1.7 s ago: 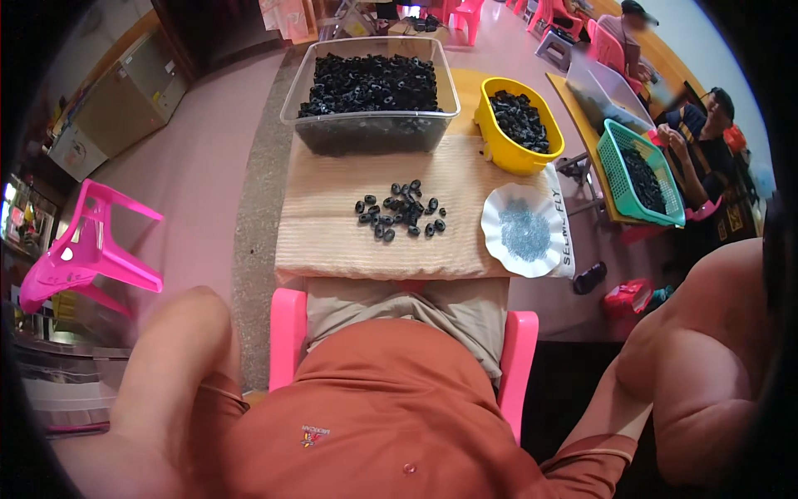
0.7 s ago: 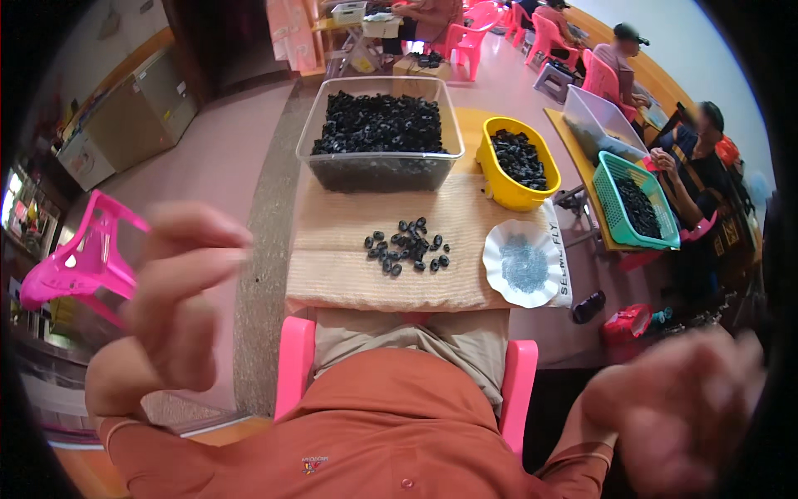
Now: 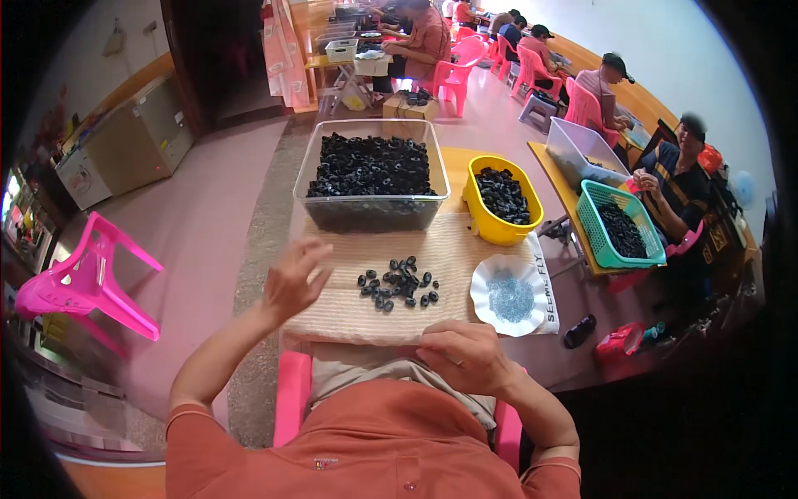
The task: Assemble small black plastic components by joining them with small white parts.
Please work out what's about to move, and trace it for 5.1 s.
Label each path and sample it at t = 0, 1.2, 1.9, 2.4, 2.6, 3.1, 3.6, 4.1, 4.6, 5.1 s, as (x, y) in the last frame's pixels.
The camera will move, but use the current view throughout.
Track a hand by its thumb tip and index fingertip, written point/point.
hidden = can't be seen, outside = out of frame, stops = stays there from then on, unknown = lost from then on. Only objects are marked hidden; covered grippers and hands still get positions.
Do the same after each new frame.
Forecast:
left hand: (328, 269)/(329, 251) (393, 263)/(389, 253) (409, 301)/(407, 281) (407, 298)/(403, 280) (406, 295)/(401, 280) (405, 291)/(399, 278) (401, 284)/(398, 276) (394, 270)/(394, 261) (391, 265)/(393, 257) (401, 273)/(403, 265)
right hand: (424, 355)/(423, 344) (498, 400)/(500, 385) (512, 414)/(509, 403) (508, 410)/(506, 397) (506, 405)/(504, 395) (504, 403)/(503, 396) (504, 403)/(503, 394) (504, 399)/(504, 392) stops

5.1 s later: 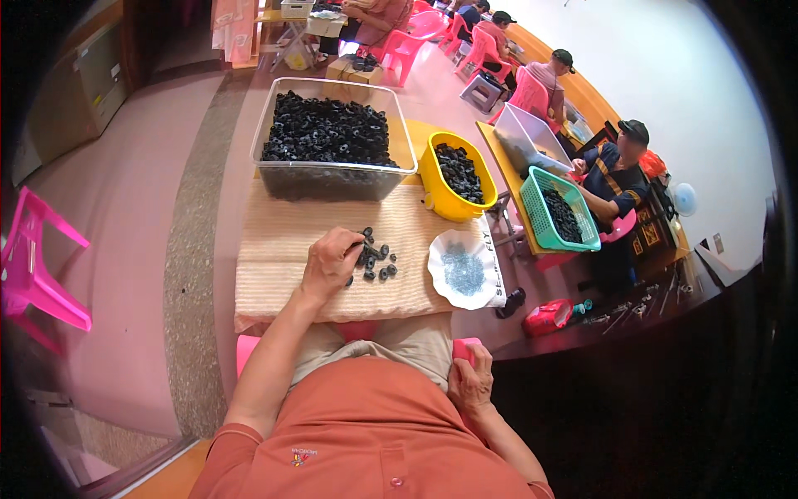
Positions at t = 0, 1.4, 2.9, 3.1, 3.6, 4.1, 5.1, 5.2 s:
left hand: (358, 247)/(360, 238) (357, 251)/(357, 244) (354, 252)/(354, 246) (354, 252)/(353, 246) (352, 252)/(353, 247) (354, 241)/(355, 236) (383, 267)/(383, 260) (385, 271)/(385, 265)
right hand: (458, 365)/(458, 360) (454, 366)/(455, 359) (452, 365)/(454, 361) (453, 367)/(455, 355) (455, 367)/(456, 356) (457, 366)/(456, 354) (410, 282)/(419, 267) (405, 282)/(414, 267)

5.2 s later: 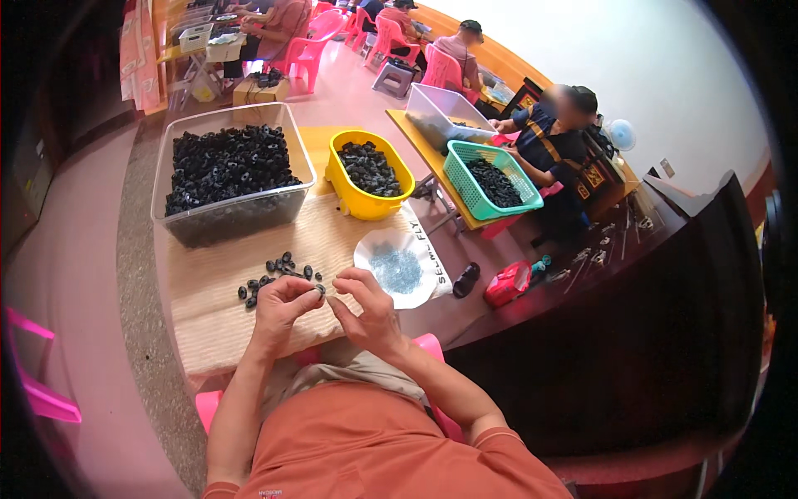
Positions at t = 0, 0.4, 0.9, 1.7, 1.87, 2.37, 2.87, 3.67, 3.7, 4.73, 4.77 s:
small black plastic insert: (319, 291) (332, 296) (334, 297) (332, 295) (331, 297) (329, 294) (329, 296) (331, 296) (332, 297) (366, 286) (371, 283)
left hand: (315, 293)/(314, 287) (324, 294)/(324, 290) (323, 297)/(321, 294) (326, 298)/(327, 291) (330, 301)/(330, 294) (327, 299)/(327, 290) (329, 300)/(328, 293) (331, 302)/(329, 292) (332, 302)/(330, 293) (365, 287)/(363, 287) (370, 283)/(368, 284)
right hand: (336, 300)/(339, 284) (332, 309)/(334, 294) (335, 301)/(334, 289) (336, 309)/(333, 292) (337, 313)/(332, 294) (390, 279)/(389, 267) (402, 262)/(398, 251) (396, 257)/(400, 255) (396, 258)/(401, 256) (393, 264)/(394, 263) (393, 264)/(393, 263)

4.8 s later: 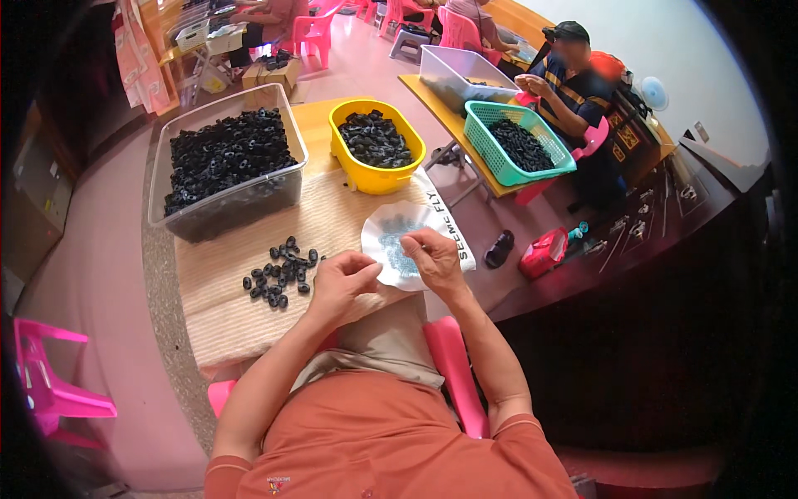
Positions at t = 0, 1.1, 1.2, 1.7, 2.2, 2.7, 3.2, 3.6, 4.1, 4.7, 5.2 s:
small black plastic insert: (379, 264) (399, 247) (399, 245) (397, 244) (391, 249) (390, 270) (387, 277) (377, 280) (344, 280) (343, 282) (346, 287)
tiny pale spring: (403, 240) (402, 244) (402, 243) (417, 238) (415, 246) (393, 263) (388, 271) hidden hidden hidden hidden
left hand: (378, 265)/(377, 266) (398, 251)/(396, 250) (399, 249)/(397, 249) (394, 247)/(391, 244) (389, 253)/(389, 245) (390, 275)/(387, 263) (387, 283)/(384, 272) (377, 284)/(375, 276) (345, 286)/(346, 279) stops
right hand: (404, 242)/(405, 241) (406, 246)/(397, 247) (405, 247)/(397, 245) (419, 239)/(415, 235) (423, 244)/(418, 240) (400, 266)/(395, 265) (395, 272)/(390, 273) (385, 291)/(376, 270) (352, 249)/(348, 237) (284, 176)/(280, 173) (280, 179)/(275, 176)

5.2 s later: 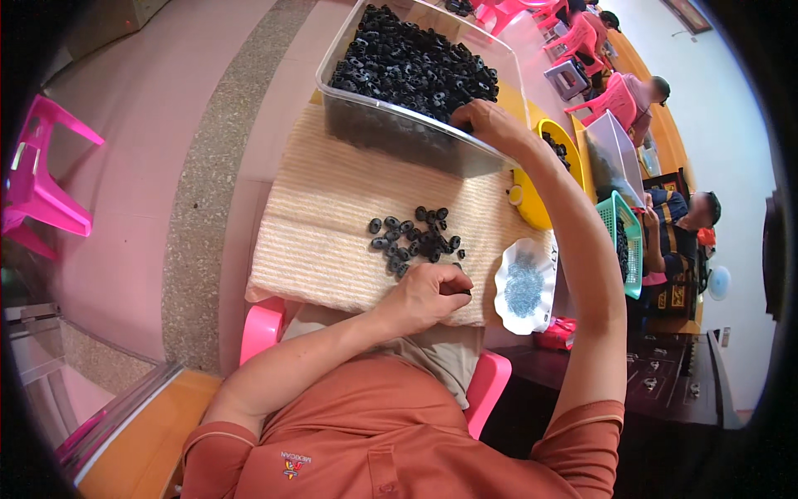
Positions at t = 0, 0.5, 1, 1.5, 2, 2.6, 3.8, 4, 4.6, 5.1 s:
small black plastic insert: (468, 293) (468, 295) (467, 287) (463, 277) (464, 279) (462, 281) (461, 283) (463, 283) (464, 286) (465, 291)
black plastic oval housing: hidden hidden (498, 107) (491, 246) (473, 274) (470, 279) (475, 283) (476, 284) (475, 288) (471, 291)
right hand: (459, 138)/(452, 129) (451, 129)/(447, 125) (496, 116)/(498, 108) (489, 256)/(491, 240) (471, 282)/(474, 271) (471, 286)/(471, 277) (476, 289)/(475, 278) (480, 290)/(479, 280) (475, 293)/(472, 282) (470, 296)/(471, 287)

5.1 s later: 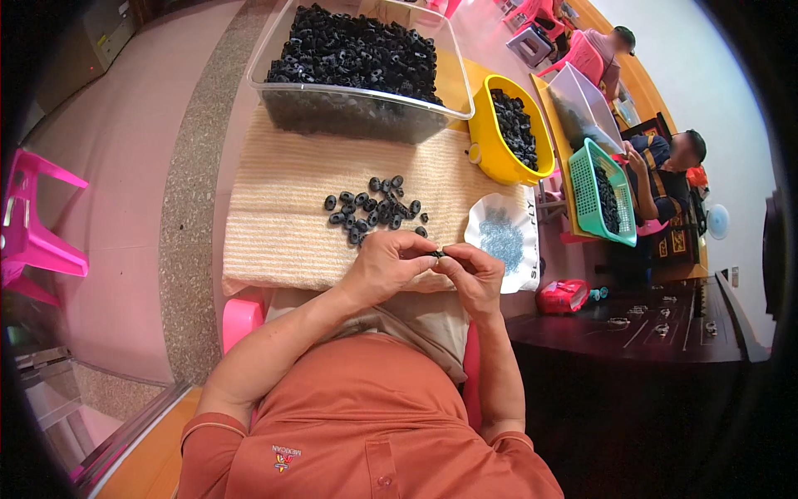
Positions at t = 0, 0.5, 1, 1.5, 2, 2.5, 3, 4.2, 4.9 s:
left hand: (430, 261)/(433, 252) (433, 265)/(431, 255) (427, 268)/(424, 261) (425, 268)/(420, 263) (429, 259)/(424, 252) (430, 261)/(427, 253) (430, 260)/(429, 254) (429, 250)/(427, 252) (443, 280)/(437, 277)
right hand: (442, 260)/(442, 251) (439, 265)/(437, 260) (437, 262)/(431, 263) (437, 260)/(429, 262) (433, 269)/(434, 246) (424, 266)/(436, 248) (425, 265)/(436, 242) (537, 142)/(551, 130) (420, 221)/(421, 198)

